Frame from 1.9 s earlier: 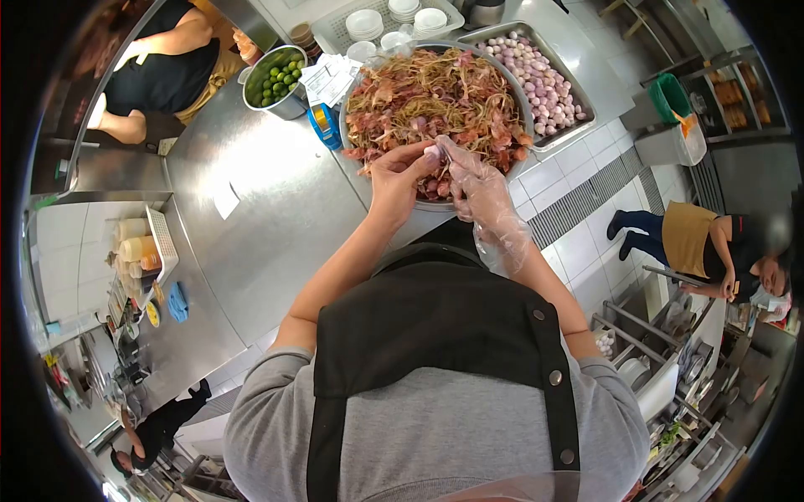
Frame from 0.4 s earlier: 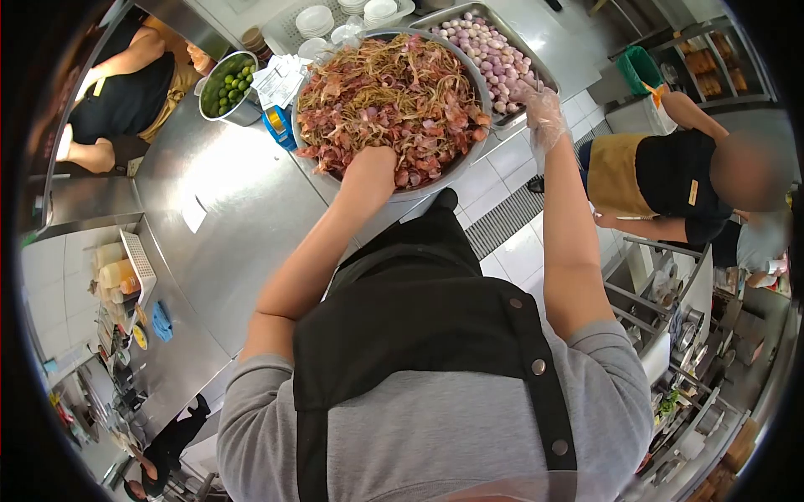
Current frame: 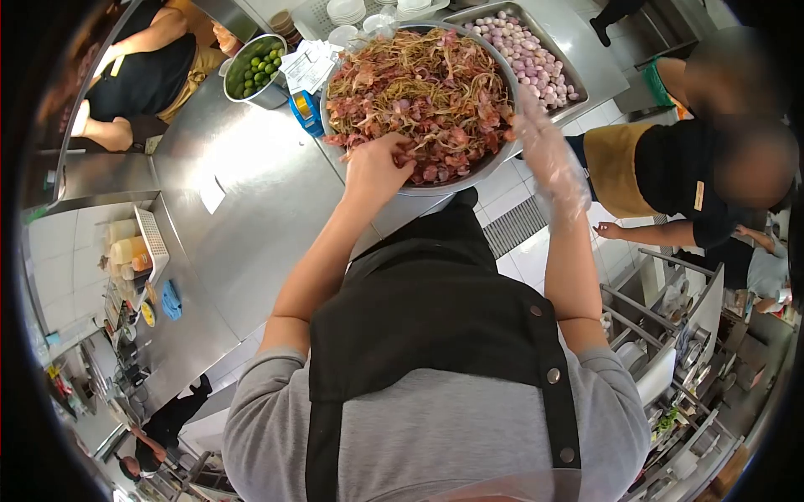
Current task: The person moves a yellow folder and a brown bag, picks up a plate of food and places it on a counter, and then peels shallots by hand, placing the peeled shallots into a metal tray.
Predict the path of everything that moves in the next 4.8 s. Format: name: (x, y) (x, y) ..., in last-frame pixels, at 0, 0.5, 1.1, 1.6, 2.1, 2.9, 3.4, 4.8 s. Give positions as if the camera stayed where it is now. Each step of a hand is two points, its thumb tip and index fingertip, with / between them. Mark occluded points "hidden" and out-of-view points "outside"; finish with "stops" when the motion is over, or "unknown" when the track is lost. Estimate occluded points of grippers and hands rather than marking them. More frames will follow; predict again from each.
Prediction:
small paring knife: hidden (426, 154) (447, 133) (425, 143) (420, 142) (430, 143) (434, 152) (427, 156)
small purple shallot: hidden (413, 147) (407, 134) (407, 135) (411, 136) (414, 129) (419, 139) (414, 147)
left hand: (413, 162)/(406, 141) (411, 150)/(408, 135) (399, 138)/(404, 120) (396, 137)/(404, 120) (406, 139)/(405, 125) (412, 132)/(411, 117) (417, 140)/(414, 128) (411, 150)/(412, 138)
right hand: (522, 111)/(528, 88) (430, 161)/(419, 128) (446, 130)/(442, 109) (428, 156)/(422, 124) (423, 152)/(413, 125) (436, 147)/(424, 121) (436, 146)/(424, 128) (433, 160)/(418, 135)

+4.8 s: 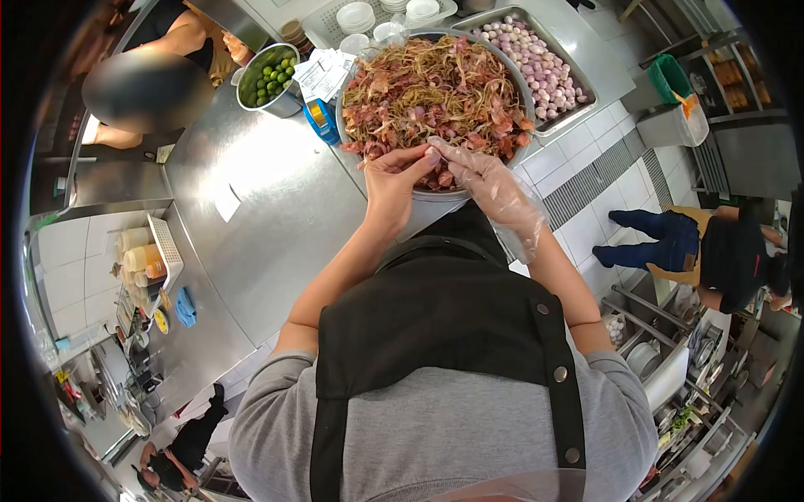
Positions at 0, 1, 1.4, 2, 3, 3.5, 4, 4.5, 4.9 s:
small paring knife: (445, 162) (453, 153) (441, 155) (445, 147) hidden hidden (510, 133) (503, 142) (492, 143)
left hand: (429, 156)/(429, 144) (418, 148)/(421, 138) (426, 149)/(426, 136) (420, 140)/(421, 127) (435, 179)/(431, 172) (437, 169)/(430, 164) (446, 176)/(447, 169) (455, 170)/(457, 155) (468, 166)/(464, 153)
right hand: (451, 165)/(435, 142) (456, 154)/(447, 132) (447, 164)/(433, 133) (452, 151)/(438, 124) (565, 72)/(562, 73) (534, 115)/(541, 98) (503, 151)/(513, 119) (499, 162)/(507, 138) (490, 160)/(496, 134)

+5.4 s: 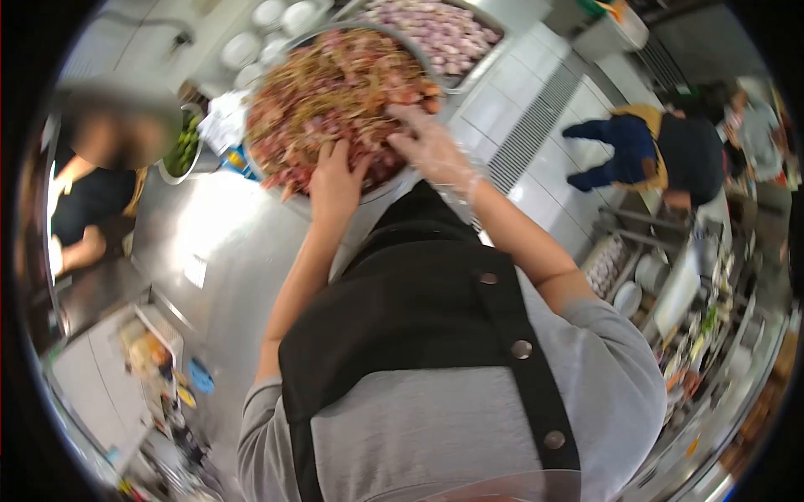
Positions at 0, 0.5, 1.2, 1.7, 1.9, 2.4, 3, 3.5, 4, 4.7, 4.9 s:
small paring knife: hidden hidden (397, 121) (403, 123) (413, 111) (365, 161) (370, 162) (375, 162) (378, 160) (366, 164) (372, 159)
small pale shallot: hidden hidden hidden hidden hidden (363, 150) (363, 156) (357, 157) (353, 164) (357, 164) (357, 157)
left hand: (366, 153)/(349, 143) (360, 173)/(350, 153) (362, 163)/(357, 149) (369, 168)/(380, 160) (375, 160)/(383, 142) (364, 163)/(363, 136) (362, 166)/(361, 149) (362, 164)/(353, 142) (357, 172)/(350, 151) (361, 171)/(357, 153) (360, 166)/(356, 148)
right hand: (395, 137)/(395, 108) (360, 169)/(358, 149) (376, 140)/(373, 131) (410, 135)/(396, 101) (424, 126)/(406, 108) (373, 168)/(370, 134) (380, 170)/(369, 142) (372, 156)/(358, 143) (379, 163)/(368, 138) (369, 168)/(352, 150) (377, 164)/(362, 151)

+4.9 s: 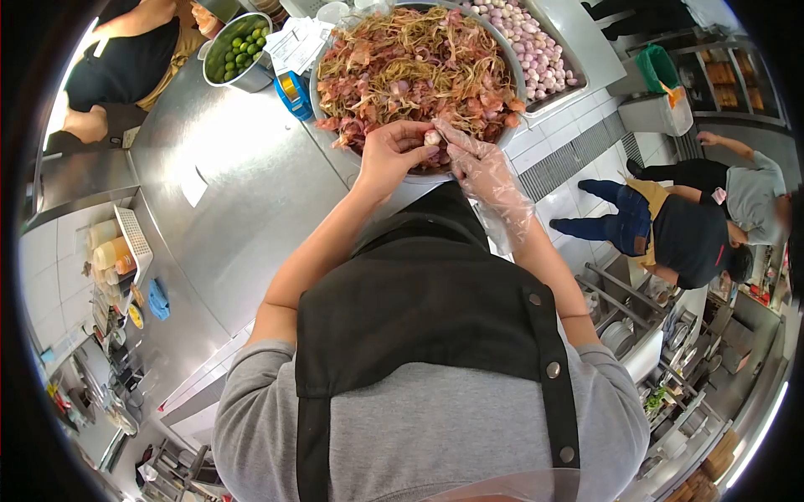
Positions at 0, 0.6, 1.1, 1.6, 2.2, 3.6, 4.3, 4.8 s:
small paring knife: (446, 146) (444, 139) (444, 137) (448, 140) (446, 140) (446, 145) (459, 124) (445, 134)
small pale shallot: (432, 137) (431, 130) (430, 127) (432, 125) (430, 129) (429, 134) (431, 119) (432, 129)
left hand: (434, 147)/(435, 128) (428, 131)/(431, 119) (428, 129)/(430, 120) (423, 124)/(430, 118) (427, 131)/(425, 118) (438, 142)/(431, 120) (432, 124)/(428, 104) (432, 132)/(430, 111)
right hand: (450, 152)/(437, 134) (449, 142)/(445, 108) (442, 131)/(434, 116) (448, 131)/(438, 115) (453, 146)/(441, 115) (446, 149)/(435, 120) (462, 133)/(459, 103) (450, 142)/(436, 120)

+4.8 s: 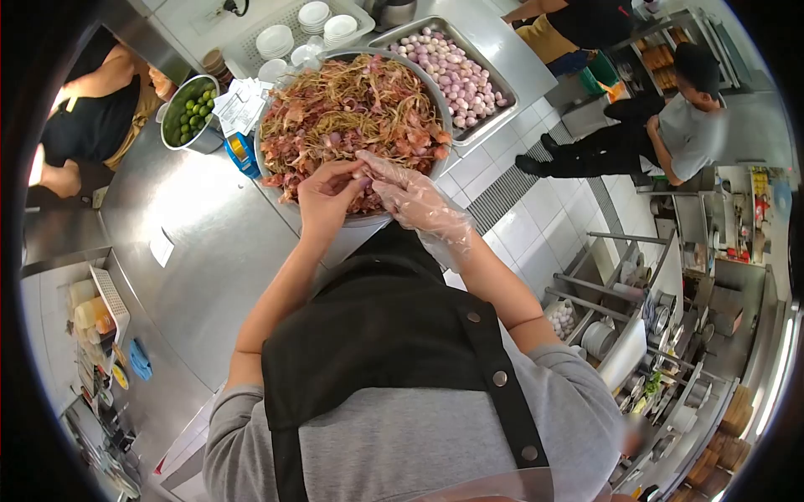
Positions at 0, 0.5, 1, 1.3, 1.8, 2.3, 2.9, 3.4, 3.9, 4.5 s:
small pale shallot: (362, 174) (358, 171) (359, 156) (360, 158) (359, 159) (330, 171) (344, 177) (354, 187) (349, 164) (345, 175)
left hand: (362, 177)/(359, 158) (364, 175)/(356, 160) (356, 164)/(351, 149) (358, 166)/(353, 148) (357, 169)/(353, 158) (331, 181)/(327, 170) (355, 181)/(335, 176) (358, 185)/(349, 186) (357, 167)/(348, 168) (346, 176)/(336, 176)
right hand: (378, 184)/(365, 165) (371, 174)/(358, 160) (372, 165)/(369, 145) (383, 163)/(371, 152) (378, 169)/(370, 150) (344, 174)/(331, 160) (362, 167)/(347, 165) (373, 182)/(340, 183) (371, 156)/(340, 160) (370, 164)/(338, 171)

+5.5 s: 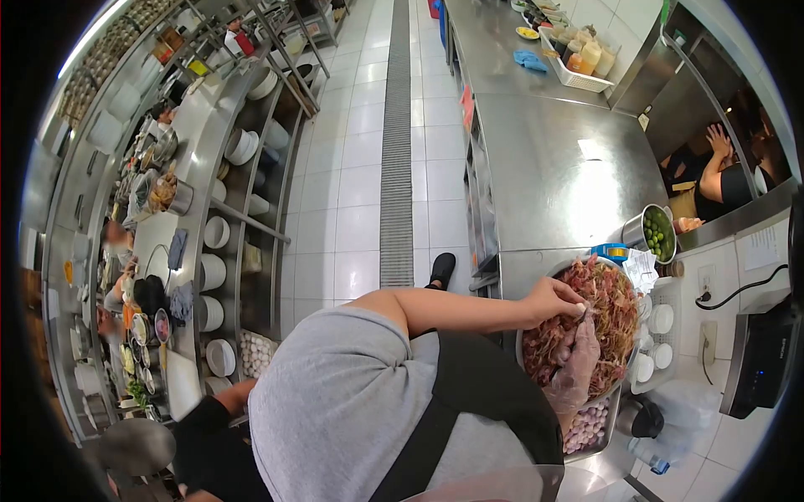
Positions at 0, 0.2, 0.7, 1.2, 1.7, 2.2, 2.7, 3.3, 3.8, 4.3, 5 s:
small pale shallot: (583, 306) (581, 311) (580, 305) (577, 294) (570, 274) (572, 283) hidden hidden hidden hidden hidden
left hand: (580, 306)/(581, 300) (579, 307)/(585, 303) (576, 306)/(583, 302) (573, 294)/(580, 290) (564, 273)/(576, 262) (566, 281)/(577, 273) (567, 332)/(579, 319) (530, 337)/(541, 332) (554, 302)/(555, 301) (536, 316)/(539, 312) (563, 294)/(569, 288)
right hand: (583, 322)/(586, 305) (592, 324)/(588, 308) (604, 335)/(618, 316) (594, 337)/(606, 315) (600, 341)/(611, 324) (582, 317)/(596, 298) (603, 350)/(605, 348) (596, 433)/(602, 436) (624, 386)/(630, 378) (558, 362)/(556, 355) (560, 354)/(582, 336)

